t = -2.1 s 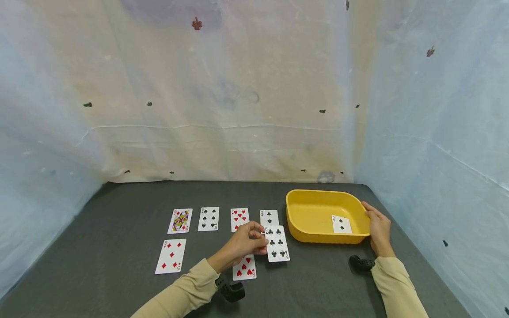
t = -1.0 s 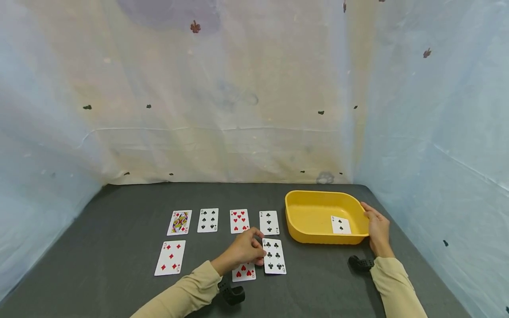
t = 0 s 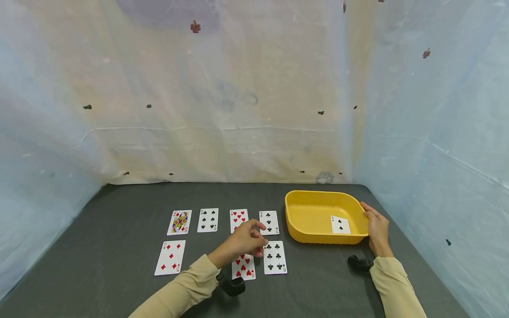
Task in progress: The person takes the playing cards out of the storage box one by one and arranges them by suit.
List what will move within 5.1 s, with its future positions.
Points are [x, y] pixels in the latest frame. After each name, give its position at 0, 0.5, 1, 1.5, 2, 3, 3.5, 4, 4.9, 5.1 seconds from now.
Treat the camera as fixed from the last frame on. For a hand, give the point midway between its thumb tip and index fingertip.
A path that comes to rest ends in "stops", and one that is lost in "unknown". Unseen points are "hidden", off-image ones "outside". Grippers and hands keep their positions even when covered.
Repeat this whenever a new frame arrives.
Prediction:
left hand: [263, 237] [275, 220] [290, 208] [305, 202] [318, 204] [336, 218] [339, 219] [339, 224] [335, 232] [335, 229]

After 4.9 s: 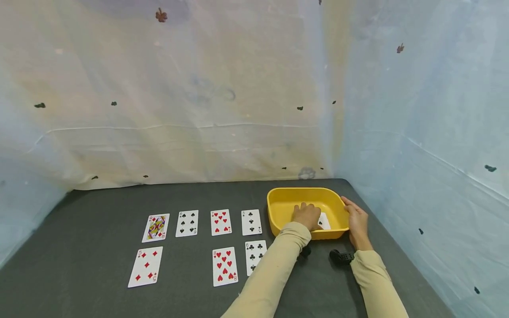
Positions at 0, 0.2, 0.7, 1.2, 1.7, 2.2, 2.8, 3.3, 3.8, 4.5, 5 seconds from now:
three of spades playing card: [323, 223] [322, 223] [321, 221] [318, 219] [315, 217] [315, 208] [309, 205] [306, 204] [306, 205] [296, 206] [283, 207]
left hand: [318, 227] [317, 225] [316, 221] [312, 215] [312, 207] [316, 205] [307, 199] [305, 195] [303, 193] [290, 195] [275, 197]

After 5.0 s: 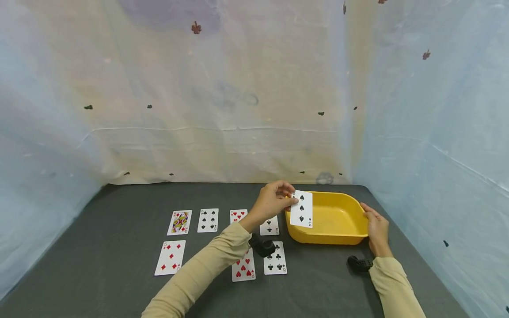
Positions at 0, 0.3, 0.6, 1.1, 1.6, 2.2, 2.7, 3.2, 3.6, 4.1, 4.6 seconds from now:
three of spades playing card: [301, 208] [295, 207] [284, 210] [266, 213] [246, 218] [225, 230] [209, 238] [206, 249] [206, 256] stops
left hand: [294, 198] [286, 197] [275, 200] [255, 205] [232, 211] [212, 222] [197, 229] [195, 241] [196, 248] [195, 251] [196, 252]

